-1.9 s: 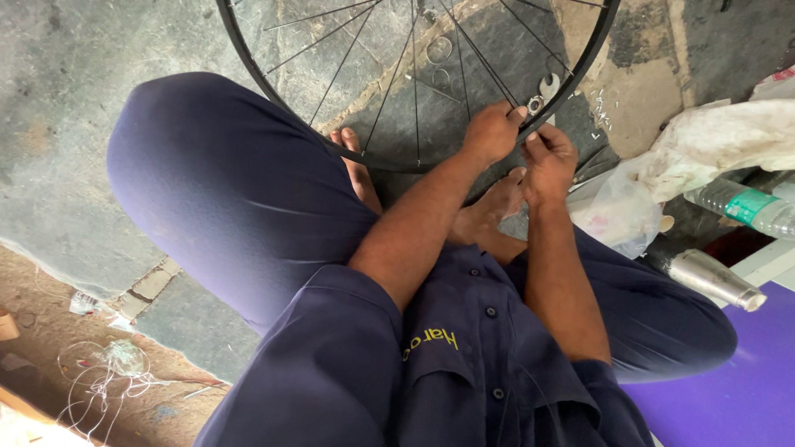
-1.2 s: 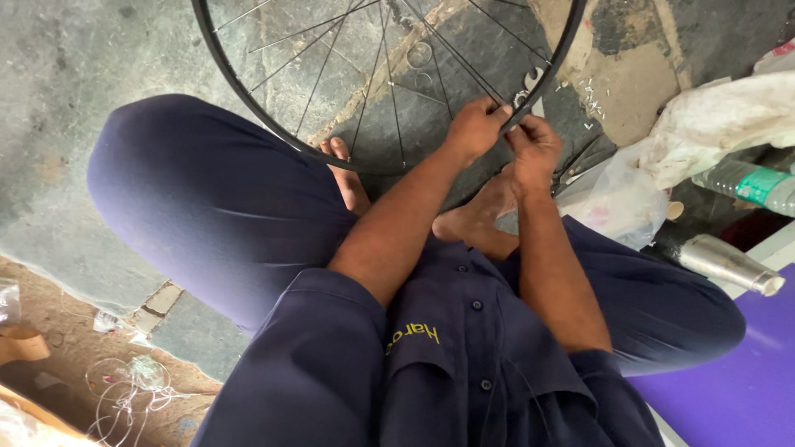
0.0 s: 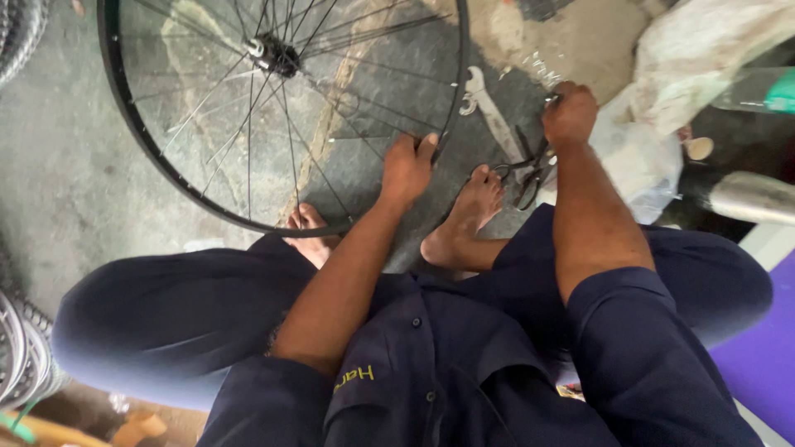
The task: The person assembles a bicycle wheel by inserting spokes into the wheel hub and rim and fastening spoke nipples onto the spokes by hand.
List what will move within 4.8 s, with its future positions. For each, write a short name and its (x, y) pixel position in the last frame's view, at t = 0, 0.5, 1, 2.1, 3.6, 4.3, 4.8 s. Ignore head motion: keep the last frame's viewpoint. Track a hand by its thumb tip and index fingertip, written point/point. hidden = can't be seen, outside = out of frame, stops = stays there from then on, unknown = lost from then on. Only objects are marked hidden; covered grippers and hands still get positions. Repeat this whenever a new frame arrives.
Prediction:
black spoked bicycle wheel: (281, 60) (295, 57) (290, 50) (285, 119) (286, 122) (244, 65) (257, 69)
small silver spoke nipple: hidden hidden (535, 93) (410, 159) (404, 155) hidden hidden
left hand: (436, 136)/(430, 150) (444, 125)/(437, 137) (444, 116)/(440, 128) (394, 131)/(387, 125) (389, 134)/(385, 130) (398, 159)/(391, 123) (398, 147)/(402, 123)
right hand: (553, 101)/(556, 95) (545, 106)/(552, 92) (539, 94)/(537, 93) (409, 158)/(407, 154) (401, 153)/(404, 149) (403, 152)/(406, 147) (407, 156)/(410, 147)

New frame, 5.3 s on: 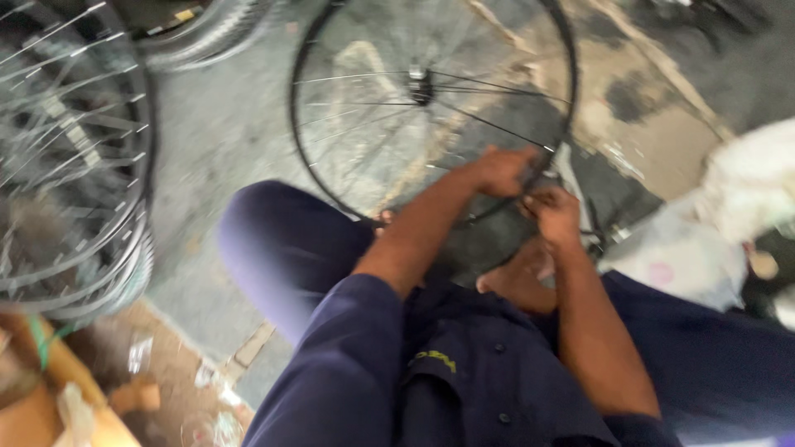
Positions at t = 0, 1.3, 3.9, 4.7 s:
black spoked bicycle wheel: (425, 89) (424, 95) (495, 91) (506, 81)
left hand: (517, 192)/(531, 163) (521, 185)/(517, 170) (485, 105)/(461, 78) (487, 164)/(489, 106)
right hand: (528, 198)/(528, 194) (563, 177)/(580, 171) unknown

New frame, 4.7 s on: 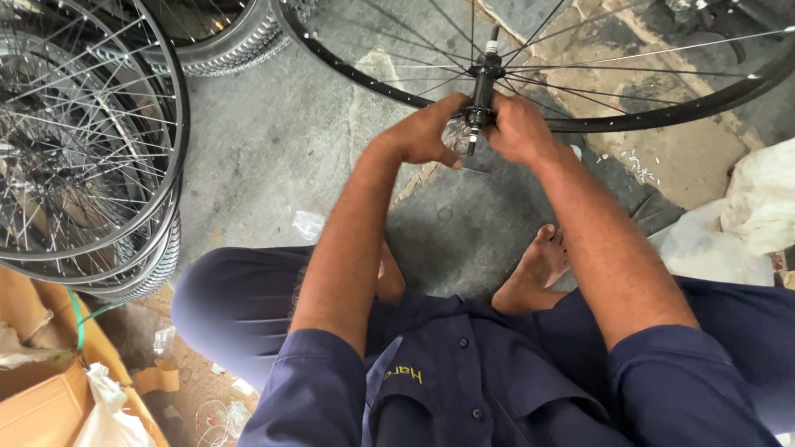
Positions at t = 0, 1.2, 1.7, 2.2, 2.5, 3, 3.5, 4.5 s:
black spoked bicycle wheel: (487, 77) (444, 109) (433, 108) (423, 109) (424, 105) (430, 98) stops
left hand: (461, 160)/(469, 102) (430, 118)/(425, 102) (416, 94)/(418, 92) (411, 138)/(389, 113) (439, 172)/(422, 154) (446, 161)/(428, 151) (446, 158)/(427, 143) (429, 163)/(424, 155)
right hand: (485, 127)/(482, 108) (523, 124)/(525, 110) (489, 175)/(491, 170) (425, 201)/(440, 185) (444, 200)/(456, 197) (448, 123)/(451, 117) (444, 115)/(445, 106) (451, 119)/(455, 116)

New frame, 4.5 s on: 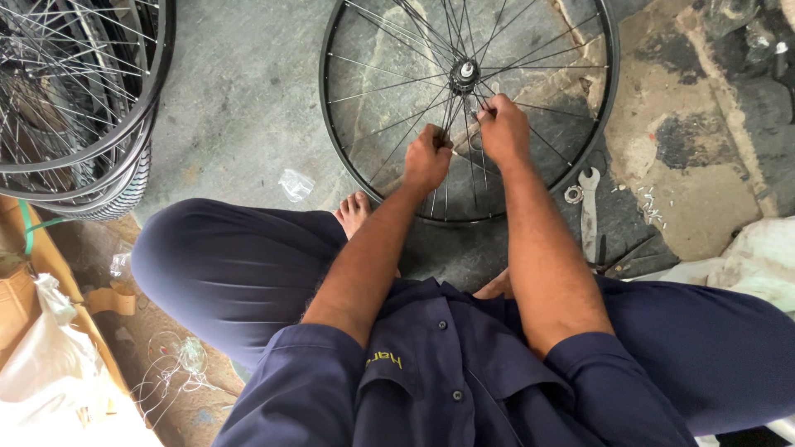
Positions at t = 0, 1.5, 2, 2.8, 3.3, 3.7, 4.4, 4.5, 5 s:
black spoked bicycle wheel: (465, 77) (437, 89) (441, 88) (427, 143) (422, 130) (425, 115) (441, 90) (445, 86) (448, 83)
handful of silver spoke nipples: (651, 206) (651, 206) (651, 206) (651, 206) (651, 206) (651, 206) (646, 215) (646, 216) (642, 223)
left hand: (446, 150)/(442, 140) (420, 154)/(419, 139) (439, 141)/(443, 146) (448, 165)/(436, 149) (445, 167)/(433, 146) (456, 203)/(451, 198) (467, 220)/(454, 208) (468, 219)/(455, 207) (471, 214)/(460, 204)
right hand: (482, 110)/(487, 108) (443, 179)/(439, 176) (429, 213)/(427, 216) (509, 192)/(518, 201) (505, 194)/(520, 193) (516, 196)/(528, 195) (606, 235)/(627, 217) (601, 233)/(617, 214) (605, 231)/(611, 215)

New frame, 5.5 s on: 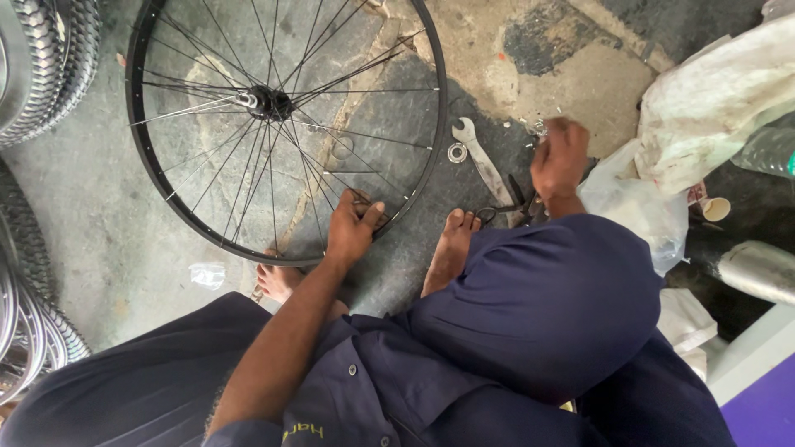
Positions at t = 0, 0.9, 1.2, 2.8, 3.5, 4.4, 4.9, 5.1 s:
black spoked bicycle wheel: (278, 106) (282, 106) (283, 107) (286, 108) (272, 164) (273, 140) (274, 137) (273, 131)
handful of silver spoke nipples: (543, 127) (542, 142) (541, 147) hidden (421, 208) (413, 192) (409, 184) hidden
left hand: (382, 206)/(369, 202) (383, 202)/(372, 200) (382, 201)/(368, 197) (395, 170)/(391, 172) (375, 166)/(359, 162) (376, 160)/(358, 157) (376, 161)/(361, 157) (380, 164)/(364, 154)
right hand: (535, 145)/(537, 126) (540, 168)/(534, 134) (547, 160)/(538, 139) unknown

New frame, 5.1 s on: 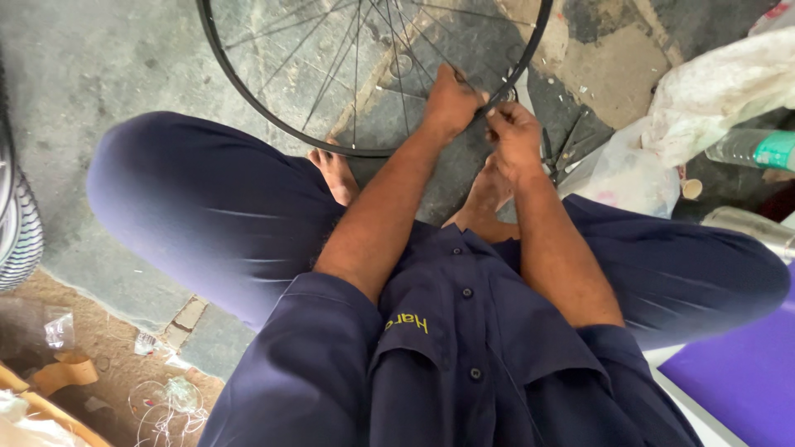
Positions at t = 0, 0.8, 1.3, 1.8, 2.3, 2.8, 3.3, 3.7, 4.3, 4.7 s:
black spoked bicycle wheel: (373, 25) outside outside outside outside (385, 1) (383, 12) (372, 5) (362, 54) (365, 40)
left hand: (483, 94)/(462, 81) (475, 94)/(448, 75) (479, 99)/(452, 78) (475, 102)/(452, 83) (476, 106)/(452, 90) (433, 110)/(421, 103) (456, 117)/(447, 118) (468, 114)/(457, 103) (469, 107)/(457, 97) (469, 104)/(455, 94)
right hand: (489, 110)/(491, 111) (478, 117)/(477, 115) (483, 121)/(482, 119) (483, 123)/(481, 121) (487, 125)/(483, 122) (483, 111)/(484, 123) (507, 101)/(506, 101) (498, 124)/(500, 125) (521, 111)/(527, 113) (485, 130)/(485, 123)

